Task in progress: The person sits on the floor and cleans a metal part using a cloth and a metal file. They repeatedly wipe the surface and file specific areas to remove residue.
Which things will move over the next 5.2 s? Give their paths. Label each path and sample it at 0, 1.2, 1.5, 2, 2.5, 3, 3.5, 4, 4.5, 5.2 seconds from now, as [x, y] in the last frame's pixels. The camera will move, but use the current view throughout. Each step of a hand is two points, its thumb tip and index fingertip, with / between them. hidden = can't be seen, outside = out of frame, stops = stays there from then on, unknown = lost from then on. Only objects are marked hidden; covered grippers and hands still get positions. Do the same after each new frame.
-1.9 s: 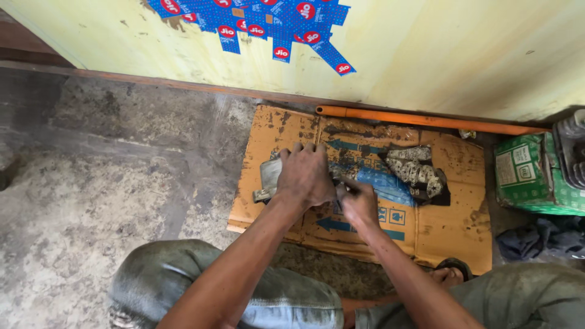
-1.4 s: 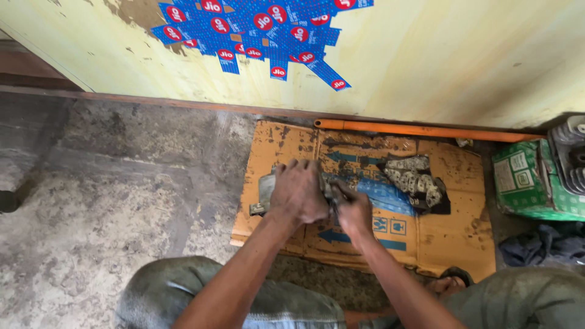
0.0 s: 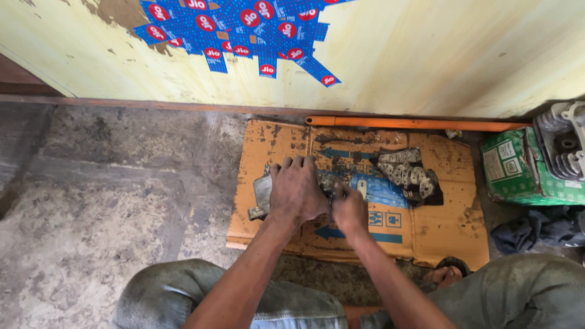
grey metal engine cover: [287, 192] [283, 197] [281, 197] [285, 192] [317, 188] [326, 180] [323, 176] [327, 183] [327, 174] [325, 177]
small dark abrasive cloth: [337, 193] [333, 203] [332, 201] [356, 188] [379, 184] [363, 183] [357, 188] [358, 185] [341, 199] [344, 178]
left hand: [325, 200]/[308, 173] [330, 201]/[308, 177] [330, 203]/[306, 177] [316, 199]/[298, 159] [319, 206]/[297, 155] [334, 201]/[315, 151] [321, 195]/[317, 145] [329, 206]/[326, 153] [330, 191]/[308, 147] [334, 192]/[310, 155]
right hand: [338, 189]/[336, 188] [335, 197]/[332, 193] [332, 195]/[329, 203] [355, 178]/[360, 165] [371, 175]/[360, 163] [352, 185]/[342, 172] [347, 191]/[346, 184] [342, 185]/[346, 178] [333, 203]/[334, 177] [360, 202]/[340, 167]

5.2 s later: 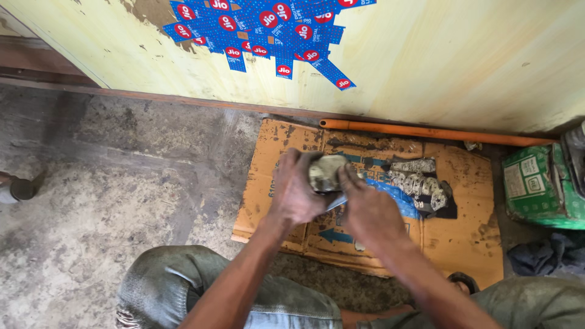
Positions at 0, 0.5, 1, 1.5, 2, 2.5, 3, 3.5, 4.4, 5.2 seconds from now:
right hand: [361, 206]/[344, 169] [361, 213]/[341, 181] [354, 214]/[334, 180] [356, 208]/[333, 180] [363, 213]/[334, 190] [367, 208]/[336, 187] [379, 199]/[350, 182] [381, 204]/[350, 178] [364, 209]/[342, 185] [365, 209]/[335, 190]

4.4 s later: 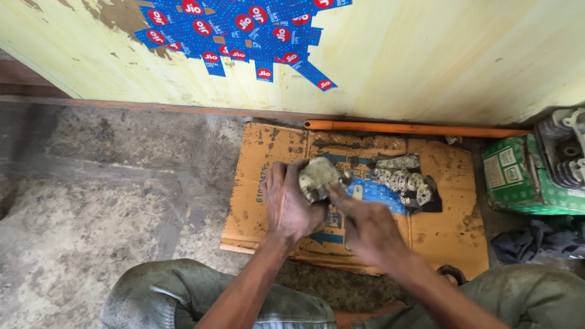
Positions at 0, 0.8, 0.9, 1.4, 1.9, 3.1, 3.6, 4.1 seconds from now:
small dark abrasive cloth: [335, 192] [333, 192] [340, 181] [340, 196] [344, 195] [346, 198] [344, 197] [342, 193]
right hand: [352, 213]/[329, 191] [353, 213]/[322, 196] [360, 204]/[331, 183] [331, 200]/[326, 186] [331, 191]/[333, 194] [332, 200]/[332, 199] [332, 197]/[332, 196] [326, 193]/[326, 190]

